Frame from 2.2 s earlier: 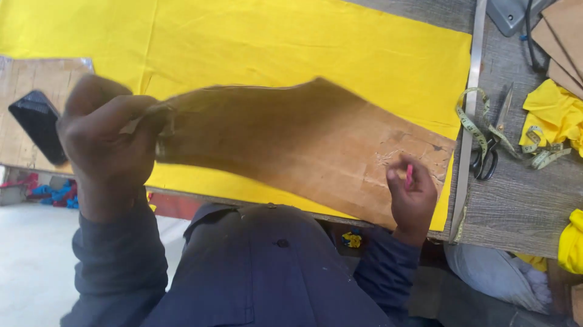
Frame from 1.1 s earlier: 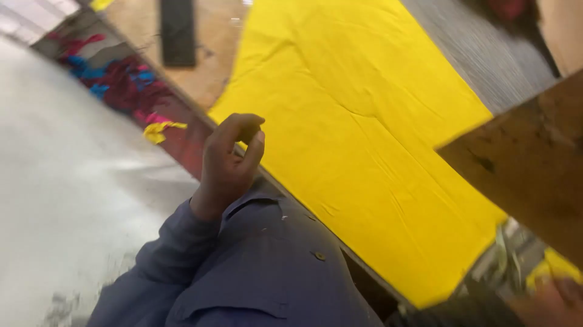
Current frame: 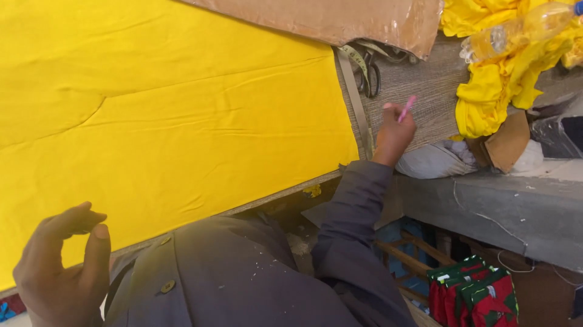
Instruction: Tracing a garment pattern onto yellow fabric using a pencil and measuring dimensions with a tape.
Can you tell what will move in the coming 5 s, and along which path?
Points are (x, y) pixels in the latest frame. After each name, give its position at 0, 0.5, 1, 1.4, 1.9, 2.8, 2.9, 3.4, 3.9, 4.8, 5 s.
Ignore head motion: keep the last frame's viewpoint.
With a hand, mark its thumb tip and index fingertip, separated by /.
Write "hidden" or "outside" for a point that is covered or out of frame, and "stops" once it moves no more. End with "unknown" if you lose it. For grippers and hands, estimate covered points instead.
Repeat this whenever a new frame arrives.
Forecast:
pink striped pencil: (406, 109) (389, 94) (324, 169) (294, 147) (229, 158) outside outside outside outside outside outside
pale yellow-green measuring tape: (359, 60) (357, 73) (328, 132) (226, 168) (166, 191) outside outside outside outside outside outside
left hand: (94, 224)/(87, 209) (167, 229)/(166, 206) (220, 234)/(225, 199) (184, 237)/(186, 235) (120, 259)/(132, 233) outside outside outside outside outside outside
right hand: (385, 109)/(381, 115) (386, 104)/(382, 113) (308, 171)/(289, 181) (274, 145)/(268, 139) (198, 174)/(189, 160) outside outside outside outside outside outside

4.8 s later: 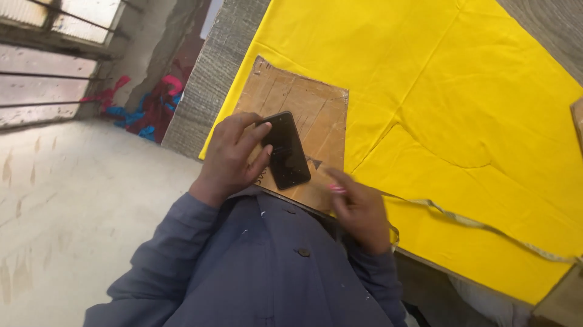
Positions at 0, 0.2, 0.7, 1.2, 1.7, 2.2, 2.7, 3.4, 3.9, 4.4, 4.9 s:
pink striped pencil: (337, 189) (300, 174) (296, 182) (290, 201) (288, 198) (290, 200) (281, 201) (271, 187) (265, 188) stops
pale yellow-green measuring tape: (446, 213) (408, 203) (389, 210) (388, 211) (386, 211) (384, 212) (372, 211) (362, 216) (360, 215) stops
left hand: (272, 147)/(272, 127) (256, 124)/(257, 105) (222, 107)/(230, 90) (218, 103)/(227, 87) (216, 103)/(224, 88) (215, 104)/(224, 90) stops
right hand: (341, 188)/(332, 167) (305, 182)/(297, 155) (293, 188)/(292, 156) (282, 196)/(288, 174) (285, 196)/(291, 172) (286, 200)/(292, 173) (276, 202)/(280, 173) (268, 194)/(280, 160) (264, 194)/(269, 159) stops

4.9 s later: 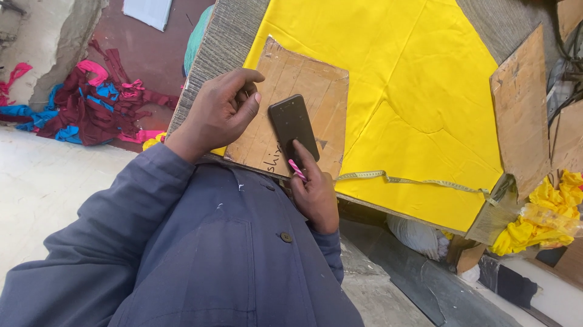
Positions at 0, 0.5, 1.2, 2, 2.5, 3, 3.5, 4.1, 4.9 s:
pink striped pencil: (297, 169) (299, 169) (299, 167) (305, 168) (318, 170) (313, 175) (348, 210) (488, 310) (517, 247)
pale yellow-green measuring tape: (394, 180) (394, 179) (394, 179) (395, 180) (396, 182) (394, 182) (385, 189) (371, 229) (459, 197)
left hand: (257, 94)/(262, 80) (258, 94)/(262, 81) (257, 94)/(263, 82) (259, 95)/(264, 83) (257, 95)/(263, 82) (257, 95)/(262, 83) (302, 206)/(354, 207) (271, 169)/(266, 156) (453, 125)/(455, 123)
right hand: (296, 175)/(295, 141) (298, 175)/(296, 142) (298, 176)/(297, 142) (304, 176)/(306, 142) (315, 175)/(318, 140) (310, 178)/(312, 145) (324, 211)/(321, 191) (464, 284)/(467, 285) (512, 241)/(505, 230)

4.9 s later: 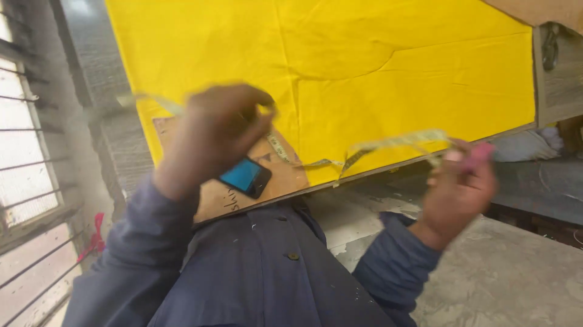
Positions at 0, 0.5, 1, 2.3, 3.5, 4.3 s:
pink striped pencil: (477, 156) (419, 147) (400, 139) (290, 172) (244, 171) (249, 168)
pale yellow-green measuring tape: (351, 156) (339, 138) (310, 151) (270, 128) (233, 107) (235, 106)
left hand: (269, 110)/(269, 107) (290, 150)/(288, 132) (186, 109)/(184, 94) (177, 110)/(170, 118) (146, 103)/(147, 102) (146, 102)/(147, 101)
right hand: (466, 153)/(455, 144) (402, 152)/(402, 137) (385, 138)/(383, 136) (283, 173)/(268, 166) (248, 171)/(231, 154) (255, 169)/(232, 153)

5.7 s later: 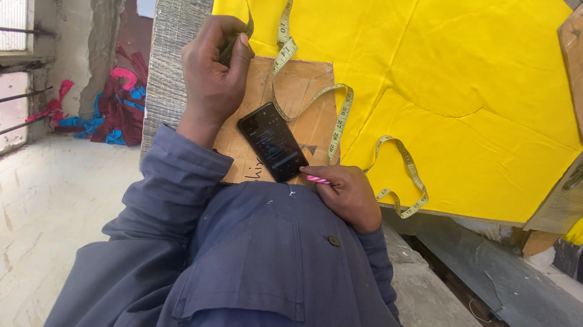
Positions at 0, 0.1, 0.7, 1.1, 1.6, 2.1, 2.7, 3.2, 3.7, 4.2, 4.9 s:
pink striped pencil: (318, 180) (320, 180) (294, 182) (279, 176) (347, 180) (313, 178) (311, 171) (300, 175) stops
pale yellow-green measuring tape: (345, 104) (346, 105) (346, 104) (342, 100) (352, 102) (357, 110) (352, 108) (351, 106) stops
right hand: (316, 178)/(303, 167) (316, 176)/(305, 168) (296, 181)/(278, 164) (287, 176)/(264, 156) (342, 180)/(321, 167) (315, 180)/(296, 157) (313, 175)/(300, 141) (306, 176)/(286, 151) stops

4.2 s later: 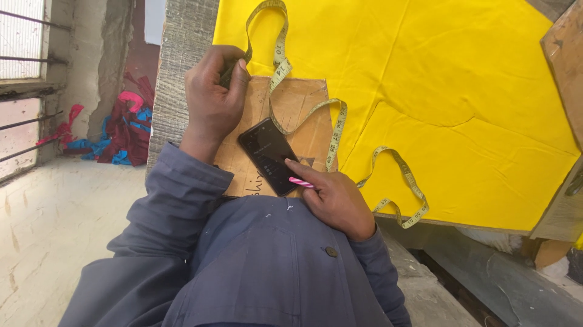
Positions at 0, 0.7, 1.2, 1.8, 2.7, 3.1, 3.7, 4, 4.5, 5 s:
pink striped pencil: (302, 183) (301, 182) (301, 181) (299, 179) (298, 180) (307, 180) (300, 184) (295, 183) (303, 184) (288, 187)
pale yellow-green measuring tape: (342, 116) (341, 115) (341, 115) (339, 112) (337, 113) (337, 114) (332, 123) (330, 125) (334, 121) (325, 124)
right hand: (306, 186)/(286, 160) (305, 184)/(287, 161) (303, 182)/(287, 161) (301, 181)/(286, 160) (302, 182)/(284, 159) (309, 182)/(292, 159) (301, 188)/(288, 159) (295, 185)/(288, 150) (301, 188)/(290, 165) (294, 193)/(275, 168)

